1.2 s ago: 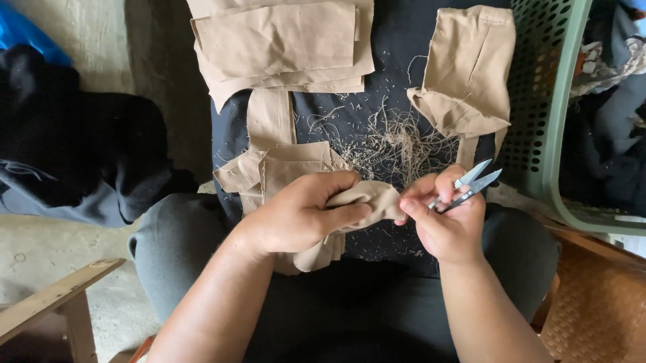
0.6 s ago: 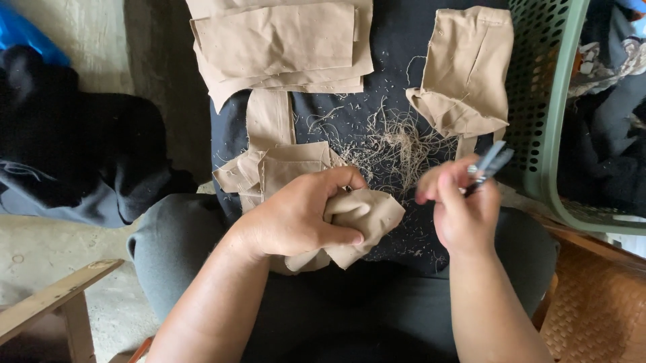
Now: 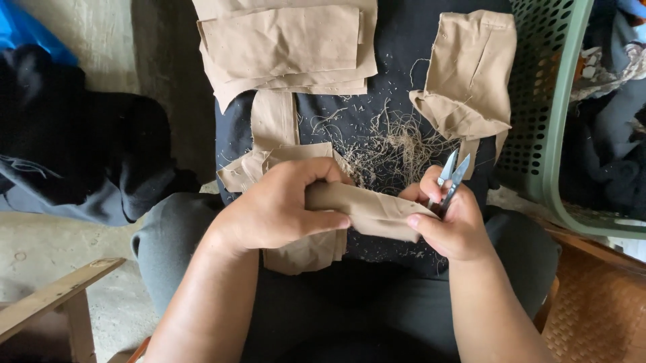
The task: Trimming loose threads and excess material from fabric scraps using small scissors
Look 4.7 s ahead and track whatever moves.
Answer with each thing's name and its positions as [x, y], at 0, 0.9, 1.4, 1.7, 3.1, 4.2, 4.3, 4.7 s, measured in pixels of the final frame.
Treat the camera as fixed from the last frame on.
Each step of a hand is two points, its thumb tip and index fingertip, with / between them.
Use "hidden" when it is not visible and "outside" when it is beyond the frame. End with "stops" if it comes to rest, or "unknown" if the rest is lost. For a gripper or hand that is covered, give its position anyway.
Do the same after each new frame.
beige fabric scrap with angled edges: [371, 211] [374, 195] [397, 192] [389, 196] [359, 164] [326, 149] stops
small metal thread snips: [449, 184] [454, 190] [469, 192] [456, 192] [454, 192] [416, 206] stops
left hand: [343, 223]/[340, 199] [350, 178]/[350, 142] [409, 186]/[394, 198] [408, 208]/[395, 203] [396, 201]/[377, 165] [381, 192]/[336, 130] stops
right hand: [412, 221]/[440, 203] [413, 221]/[433, 204] [421, 208]/[452, 193] [403, 226]/[434, 203] [396, 204]/[434, 206] [427, 203]/[394, 199] stops

